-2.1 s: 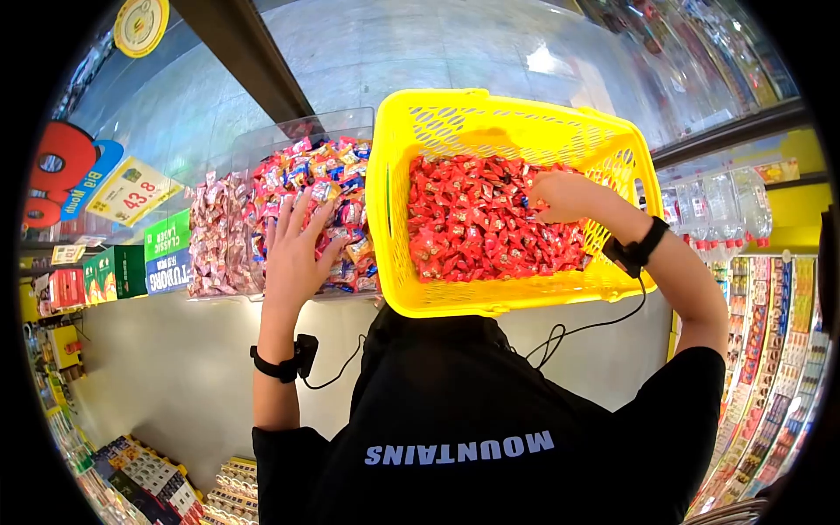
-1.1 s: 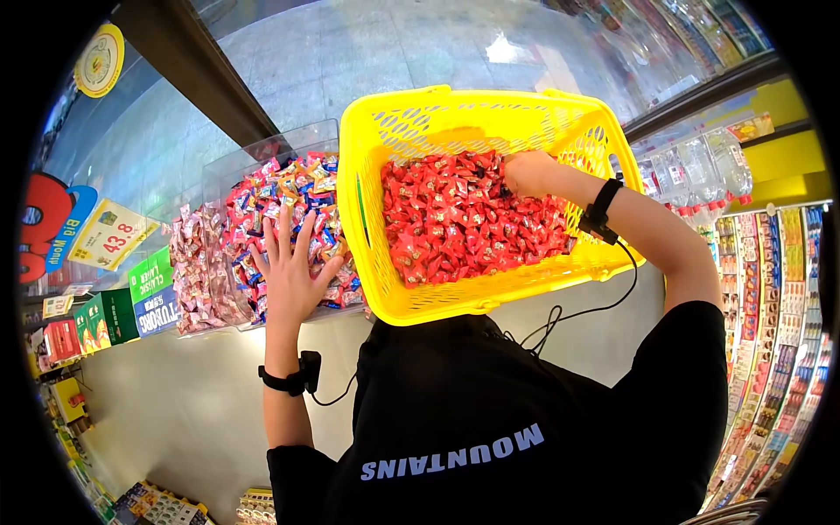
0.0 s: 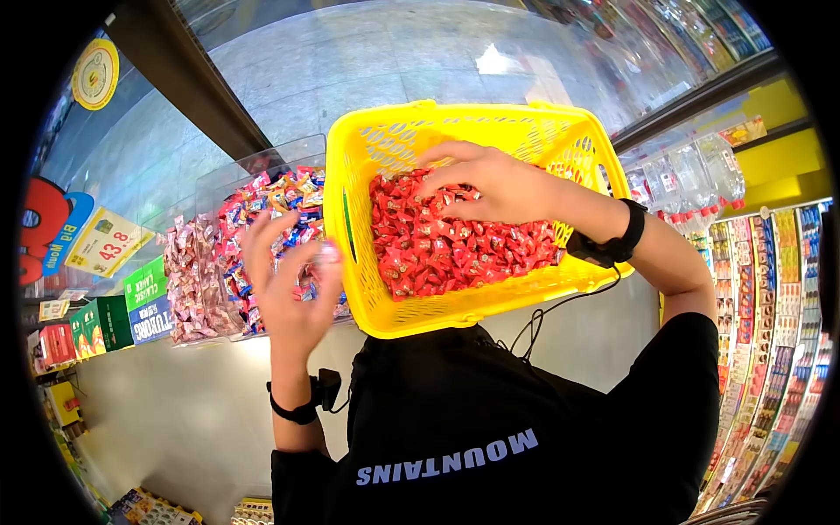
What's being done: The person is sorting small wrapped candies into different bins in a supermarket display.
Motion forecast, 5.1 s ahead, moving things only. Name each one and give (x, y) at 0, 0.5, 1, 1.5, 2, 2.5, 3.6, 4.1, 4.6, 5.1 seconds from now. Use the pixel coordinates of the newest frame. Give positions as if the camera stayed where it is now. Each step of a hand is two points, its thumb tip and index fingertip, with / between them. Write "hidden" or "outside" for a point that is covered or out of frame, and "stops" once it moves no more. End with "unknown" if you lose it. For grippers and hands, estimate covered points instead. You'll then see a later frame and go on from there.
pink and white wrapped candy: (327, 252) (306, 257) hidden hidden hidden hidden hidden hidden hidden hidden
pink and white wrapped candy: hidden hidden (416, 218) (308, 240) (295, 258) hidden hidden hidden hidden hidden
pink wrapped candy: hidden hidden hidden hidden hidden hidden (425, 226) (322, 242) (304, 259) hidden
left hand: (332, 262)/(318, 246) (312, 267)/(301, 247) (378, 258)/(366, 228) (308, 254)/(300, 252) (293, 263)/(283, 260) (407, 262)/(400, 240) (385, 257)/(363, 234) (320, 251)/(317, 237) (307, 266)/(295, 249) (374, 260)/(362, 230)
right hand: (447, 216)/(426, 197) (454, 214)/(453, 199) (433, 227)/(415, 214) (481, 212)/(489, 200) (497, 206)/(505, 194) (440, 248)/(424, 237) (438, 229)/(427, 211) (472, 196)/(458, 181) (483, 203)/(479, 194) (439, 217)/(429, 212)

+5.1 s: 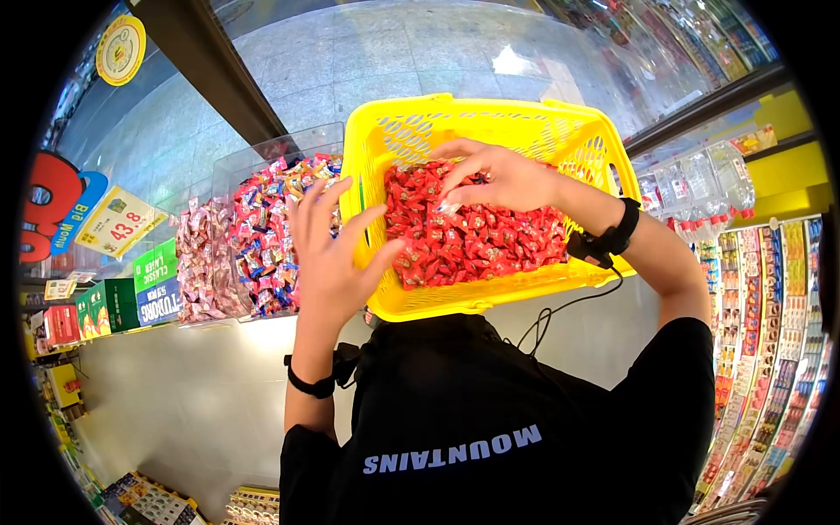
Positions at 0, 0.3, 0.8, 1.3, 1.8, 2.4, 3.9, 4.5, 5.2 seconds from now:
pink and white wrapped candy: (448, 207) (415, 234) (309, 262) hidden hidden hidden hidden hidden hidden
pink and white wrapped candy: hidden hidden hidden (445, 202) (338, 225) (325, 257) hidden hidden hidden
left hand: (388, 243)/(378, 213) (417, 244)/(402, 227) (317, 254)/(311, 253) (387, 250)/(374, 224) (335, 237)/(329, 229) (324, 266)/(320, 249) (334, 227)/(327, 186) (338, 205)/(332, 166) (364, 239)/(366, 221)
right hand: (453, 204)/(443, 199) (435, 235)/(417, 219) (491, 199)/(485, 190) (461, 210)/(454, 202) (475, 203)/(482, 192) (480, 198)/(484, 196) (487, 206)/(489, 197) (479, 202)/(482, 199) (392, 239)/(391, 221)

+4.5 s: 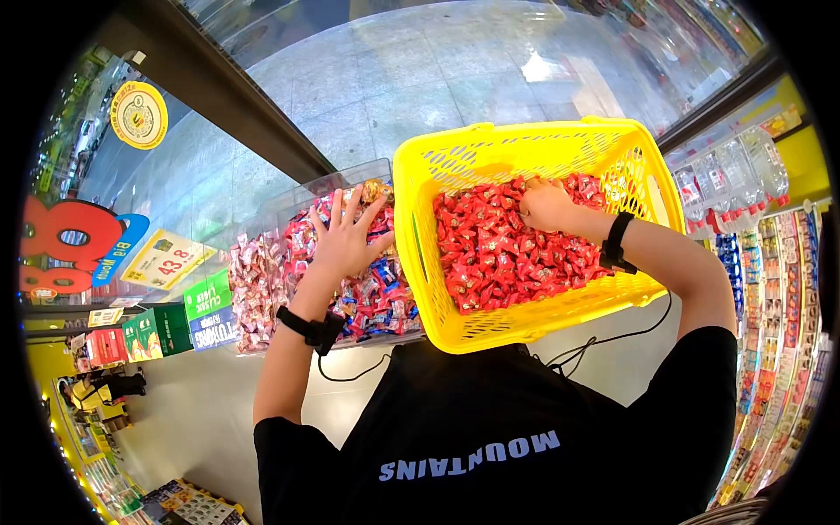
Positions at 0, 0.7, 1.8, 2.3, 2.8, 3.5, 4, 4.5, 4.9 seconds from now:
pink and white wrapped candy: hidden (438, 272) (376, 274) hidden hidden hidden hidden hidden hidden
red and white wrapped candy: hidden hidden hidden (433, 266) (438, 286) (429, 288) hidden hidden hidden
left hand: (391, 238)/(380, 199) (422, 280)/(424, 266) (377, 287)/(371, 265) (427, 284)/(419, 254) (414, 283)/(425, 274) (435, 293)/(423, 261) (431, 281)/(431, 253) unknown
right hand: (526, 221)/(529, 217) (450, 283)/(448, 265) (556, 206)/(555, 196) (498, 290)/(443, 266) (515, 302)/(462, 287) (494, 313)/(431, 288) (548, 219)/(536, 200) (548, 212)/(540, 202) (539, 213)/(549, 203)

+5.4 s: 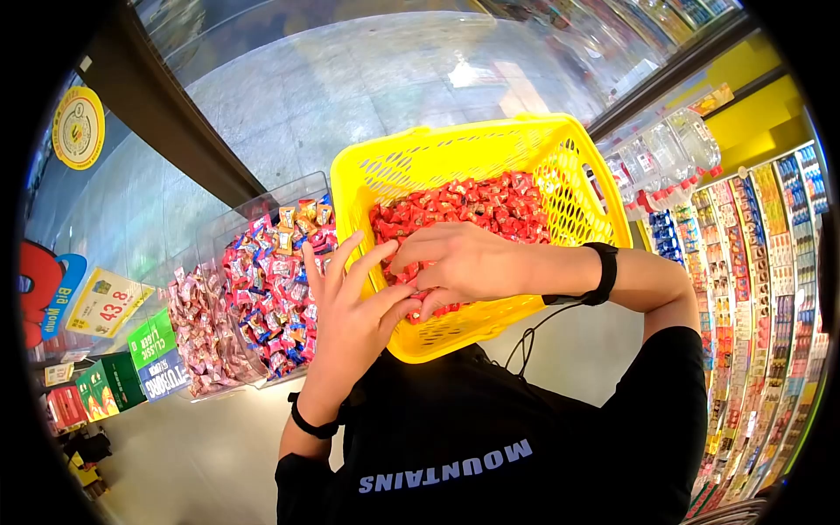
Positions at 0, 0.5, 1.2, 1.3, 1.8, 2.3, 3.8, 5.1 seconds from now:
pink wrapped candy: (419, 297) (310, 291) hidden hidden hidden hidden hidden hidden
pale pink wrapped candy: hidden hidden (443, 223) (420, 260) (335, 337) hidden hidden hidden
left hand: (409, 304)/(403, 293) (302, 303)/(300, 292) (349, 306)/(341, 287) (392, 314)/(374, 286) (336, 345)/(321, 340) (193, 350)/(178, 340) (532, 223)/(525, 197) (526, 216)/(528, 192)
right hand: (427, 322)/(423, 287) (489, 213)/(475, 207) (448, 231)/(448, 217) (438, 268)/(434, 256) (411, 330)/(385, 317) (453, 310)/(444, 293) (600, 243)/(604, 227) (601, 237)/(608, 226)

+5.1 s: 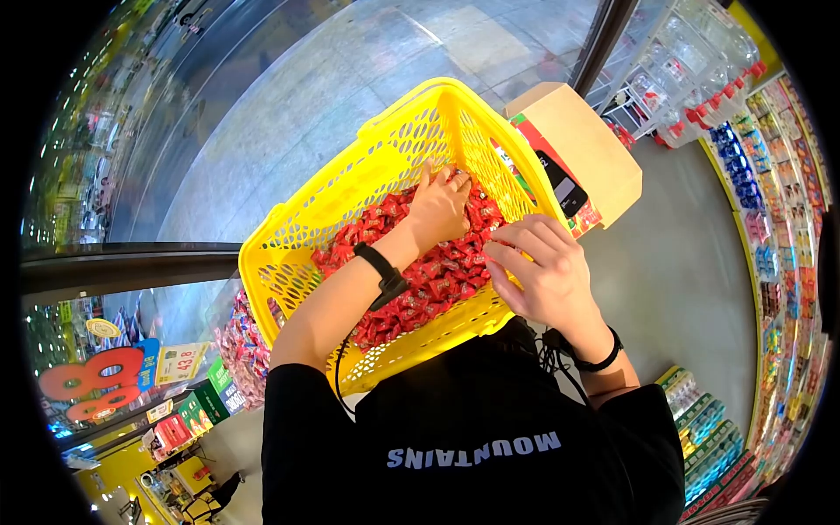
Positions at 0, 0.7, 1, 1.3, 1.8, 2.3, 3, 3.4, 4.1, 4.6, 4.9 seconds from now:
blue wrapped candy: hidden (495, 248) (488, 259) (481, 260) (481, 267) (416, 304) hidden hidden hidden hidden hidden
small brownish wrapped candy: hidden hidden hidden hidden (384, 227) (243, 366) hidden hidden hidden hidden hidden
left hand: (466, 215)/(466, 182) (431, 245)/(444, 214) (436, 197)/(435, 185) (441, 209)/(437, 204) (371, 239)/(355, 233) (242, 368)/(231, 372) (259, 389)/(253, 390) (275, 380)/(253, 359) (281, 355)/(255, 332) (270, 365)/(241, 343) (331, 341)/(310, 318)
right hand: (496, 264)/(494, 251) (498, 264)/(501, 243) (496, 268)/(502, 248) (495, 268)/(500, 249) (485, 271)/(488, 248) (362, 358)/(330, 346) (267, 401)/(263, 393) (268, 393)/(261, 386) (309, 392)/(297, 389) (442, 315)/(428, 304) (418, 296)/(403, 281)

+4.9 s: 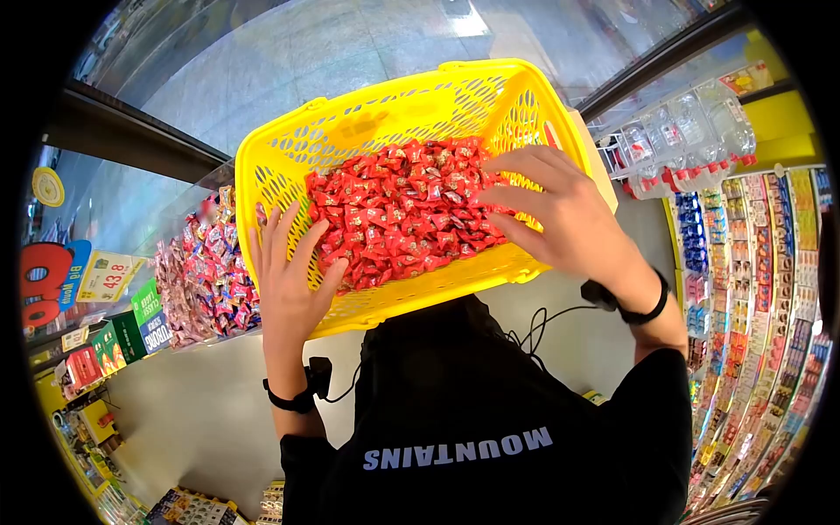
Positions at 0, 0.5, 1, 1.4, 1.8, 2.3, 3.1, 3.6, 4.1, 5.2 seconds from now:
pink and silver wrapped candy: hidden hidden (418, 165) (377, 245) (346, 265) (238, 264) hidden hidden hidden hidden
pink and silver wrapped candy: hidden hidden hidden hidden hidden hidden (306, 271) (230, 254) hidden hidden
left hand: (335, 263)/(324, 227) (339, 270)/(335, 242) (339, 270)/(334, 241) (345, 271)/(333, 242) (357, 292)/(339, 253) (244, 275)/(224, 264) (261, 287)/(241, 270) (235, 262)/(222, 253) (260, 256)/(236, 235) (360, 258)/(354, 236)
right hand: (498, 218)/(492, 198) (448, 180)/(444, 171) (427, 181)/(429, 170) (397, 254)/(401, 235) (372, 259)/(361, 250) (383, 243)/(365, 233) (325, 263)/(310, 260) (417, 196)/(389, 181) (451, 167)/(438, 155) (382, 247)/(371, 239)

